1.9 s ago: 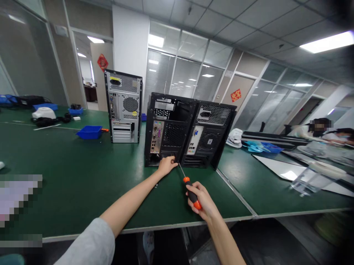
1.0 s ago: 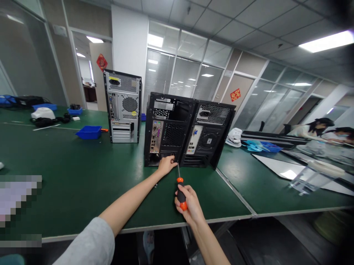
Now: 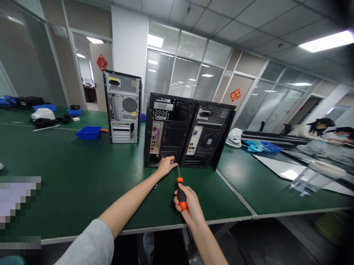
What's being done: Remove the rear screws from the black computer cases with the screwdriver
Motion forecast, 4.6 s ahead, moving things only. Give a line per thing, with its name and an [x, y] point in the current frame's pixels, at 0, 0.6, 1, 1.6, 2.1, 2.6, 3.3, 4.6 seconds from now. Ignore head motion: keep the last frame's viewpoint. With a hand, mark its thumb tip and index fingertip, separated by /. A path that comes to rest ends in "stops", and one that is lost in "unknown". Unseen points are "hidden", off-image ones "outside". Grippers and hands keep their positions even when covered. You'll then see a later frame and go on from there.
orange and black screwdriver: [180, 184] [187, 184] [185, 182] [185, 184] [184, 186] [181, 186] [181, 184] [189, 183]
right hand: [179, 182]/[183, 190] [187, 188]/[187, 190] [186, 187]/[186, 190] [187, 185]/[183, 191] [184, 183]/[183, 193] [179, 182]/[179, 191] [180, 179]/[178, 187] [194, 192]/[189, 185]

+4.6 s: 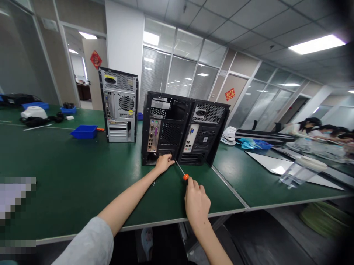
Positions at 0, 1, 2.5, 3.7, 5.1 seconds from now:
right hand: [191, 188]/[187, 181] [191, 183]/[185, 183] [184, 182]/[184, 180] [181, 178]/[187, 183] [184, 178]/[182, 184]

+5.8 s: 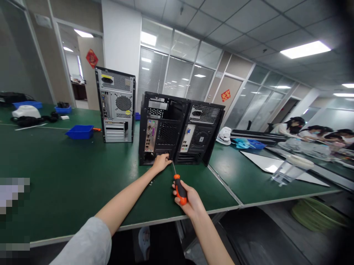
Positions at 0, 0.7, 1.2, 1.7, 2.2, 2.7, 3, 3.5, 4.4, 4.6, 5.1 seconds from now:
right hand: [177, 180]/[177, 182] [184, 185]/[183, 182] [181, 182]/[179, 182] [182, 180]/[181, 182] [182, 178]/[183, 181] [182, 176]/[185, 181] [184, 177]/[186, 180] [184, 178]/[183, 179] [182, 183]/[181, 177] [181, 184]/[180, 177] [183, 180]/[179, 177]

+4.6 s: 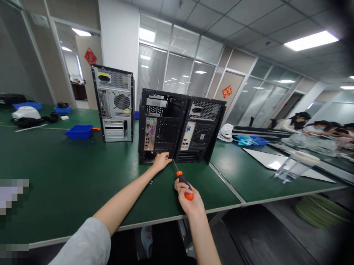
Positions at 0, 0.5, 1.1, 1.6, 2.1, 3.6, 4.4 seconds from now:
right hand: [181, 183]/[181, 176] [184, 178]/[180, 176] [179, 182]/[181, 179] [188, 179]/[187, 180] [187, 186]/[186, 182] [186, 180]/[187, 182] [181, 180]/[181, 180]

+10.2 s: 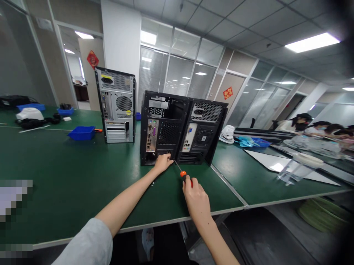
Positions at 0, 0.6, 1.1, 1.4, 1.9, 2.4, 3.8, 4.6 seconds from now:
right hand: [185, 182]/[182, 179] [184, 180]/[182, 179] [185, 179]/[185, 178] [185, 179]/[186, 178] [185, 178]/[186, 177] [187, 179]/[187, 180] [182, 180]/[189, 182] [183, 180]/[188, 184]

